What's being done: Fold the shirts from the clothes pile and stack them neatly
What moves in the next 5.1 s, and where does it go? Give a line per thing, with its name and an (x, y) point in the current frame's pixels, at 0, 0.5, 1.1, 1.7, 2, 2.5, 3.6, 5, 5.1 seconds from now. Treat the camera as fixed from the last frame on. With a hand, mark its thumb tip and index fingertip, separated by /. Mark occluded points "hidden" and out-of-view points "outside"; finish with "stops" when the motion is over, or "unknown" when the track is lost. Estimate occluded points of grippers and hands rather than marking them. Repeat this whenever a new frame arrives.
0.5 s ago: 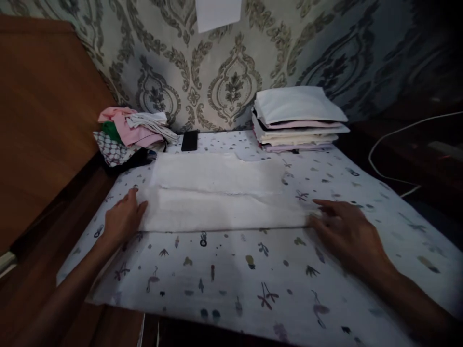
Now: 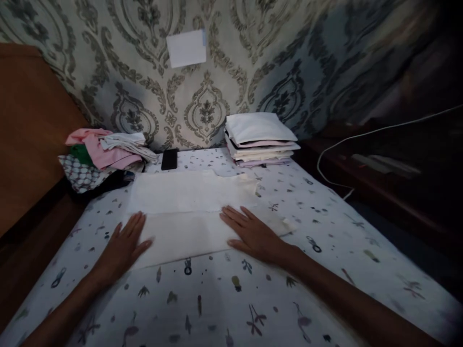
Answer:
white sleeveless shirt: (194, 214) (197, 214) (197, 217) (194, 224) (195, 225) (189, 219) stops
left hand: (148, 240)/(146, 218) (158, 179)/(157, 172) (159, 185)/(162, 186) (158, 212)/(165, 208) (160, 210)/(166, 207) (121, 201)/(125, 199) (129, 222)/(127, 220) (125, 236)/(127, 232) (125, 238)/(125, 233)
right hand: (228, 243)/(218, 215) (240, 178)/(236, 173) (250, 179)/(247, 178) (260, 185)/(254, 186) (260, 180)/(253, 180) (231, 181)/(224, 177) (220, 218)/(214, 216) (226, 217)/(239, 221) (228, 219)/(240, 224)

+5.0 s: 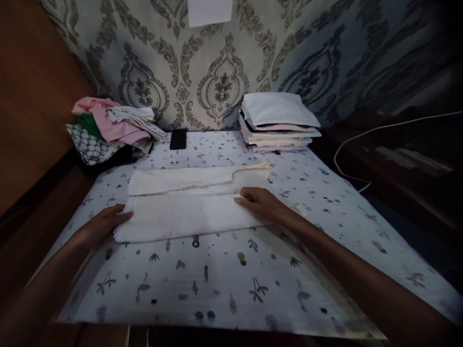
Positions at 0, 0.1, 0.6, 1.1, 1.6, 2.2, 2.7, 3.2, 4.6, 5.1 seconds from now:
left hand: (135, 209)/(136, 206) (135, 210)/(134, 207) (131, 190)/(133, 182) (138, 193)/(142, 196) (168, 183)/(164, 171) (161, 189)/(156, 177) (159, 191)/(157, 179) (160, 191)/(157, 180) (169, 212)/(167, 194) (169, 213)/(168, 195)
right hand: (236, 198)/(249, 203) (238, 201)/(250, 206) (231, 182)/(224, 176) (231, 181)/(228, 184) (183, 183)/(185, 173) (208, 176)/(220, 164) (268, 167)/(259, 163) (274, 166)/(263, 166) (303, 208)/(303, 214) (301, 210)/(295, 211)

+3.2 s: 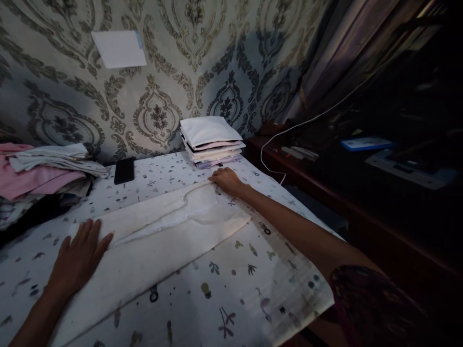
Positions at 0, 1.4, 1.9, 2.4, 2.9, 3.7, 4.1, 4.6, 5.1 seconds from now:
left hand: (102, 241)/(100, 225) (114, 266)/(113, 241) (114, 268)/(113, 243) (114, 269)/(114, 241) (114, 267)/(114, 242) (95, 250)/(92, 232) (98, 244)/(95, 226) (202, 177)/(202, 177) (214, 186)/(214, 182)
right hand: (218, 179)/(210, 181) (242, 215)/(245, 219) (244, 215)/(241, 217) (192, 231)/(186, 212) (213, 218)/(213, 198) (154, 227)/(162, 203) (201, 203)/(203, 190) (249, 219)/(254, 225) (247, 220)/(254, 222)

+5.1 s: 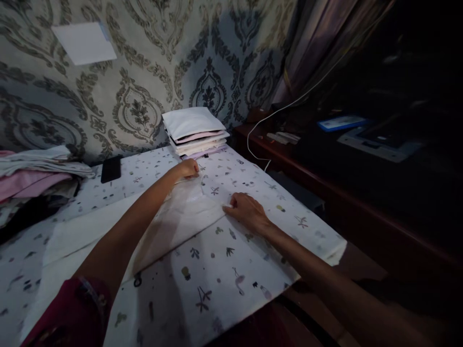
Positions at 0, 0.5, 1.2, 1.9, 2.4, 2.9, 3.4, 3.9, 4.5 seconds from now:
white sleeveless shirt: (145, 231) (140, 226) (119, 240) (119, 239) (127, 237) (109, 239) (115, 242) (118, 237) (112, 239)
left hand: (198, 178)/(198, 174) (181, 163)/(181, 154) (119, 203)/(117, 197) (124, 203)/(125, 202) (119, 203)/(120, 201) (129, 254)/(124, 256) (121, 220)/(122, 212) (124, 232)/(121, 232) (123, 259)/(120, 257)
right hand: (227, 207)/(232, 208) (207, 190)/(214, 184) (125, 248)/(122, 251) (116, 272)/(121, 262) (128, 214)/(129, 201) (124, 214)/(127, 202) (128, 213)/(127, 203) (128, 215)/(128, 205) (117, 239)/(132, 215)

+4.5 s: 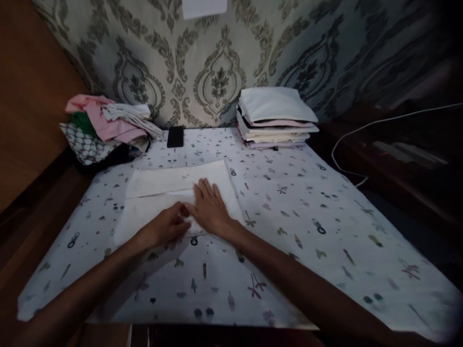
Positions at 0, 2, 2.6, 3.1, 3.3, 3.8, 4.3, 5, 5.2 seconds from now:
white sleeveless shirt: (179, 198) (169, 200) (148, 197) (142, 198) (143, 199) (149, 201) (150, 201) (153, 202) (156, 200)
left hand: (190, 219)/(185, 215) (201, 189)/(191, 177) (131, 173)/(141, 189) (128, 189)/(130, 181) (128, 193)/(132, 186) (153, 186)/(159, 173) (161, 152)/(163, 160) (184, 164)/(178, 167) (186, 157)/(180, 158)
right hand: (183, 199)/(194, 183) (200, 189)/(195, 176) (132, 209)/(130, 201) (116, 214)/(107, 201) (115, 244)/(111, 224) (119, 256)/(112, 232) (117, 262)/(114, 231) stops

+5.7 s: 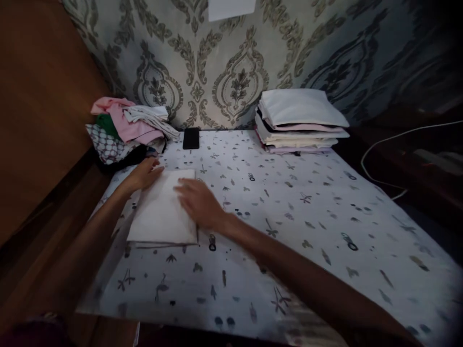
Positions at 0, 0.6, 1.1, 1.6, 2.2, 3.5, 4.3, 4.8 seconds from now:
white sleeveless shirt: (165, 206) (168, 209) (223, 203) (221, 206) (219, 206) (224, 206) (225, 206) (228, 200)
left hand: (163, 168)/(160, 167) (152, 204)/(148, 199) (208, 180)/(209, 176) (196, 224)/(189, 230) (196, 236)/(190, 245) (208, 197)/(203, 182) (184, 219)/(178, 214) (196, 192)/(193, 188)
right hand: (178, 196)/(171, 189) (187, 179)/(187, 176) (270, 209)/(273, 212) (203, 179)/(201, 178) (191, 184)/(194, 184) (228, 184)/(225, 173) (223, 187)/(219, 175) (235, 186)/(235, 183)

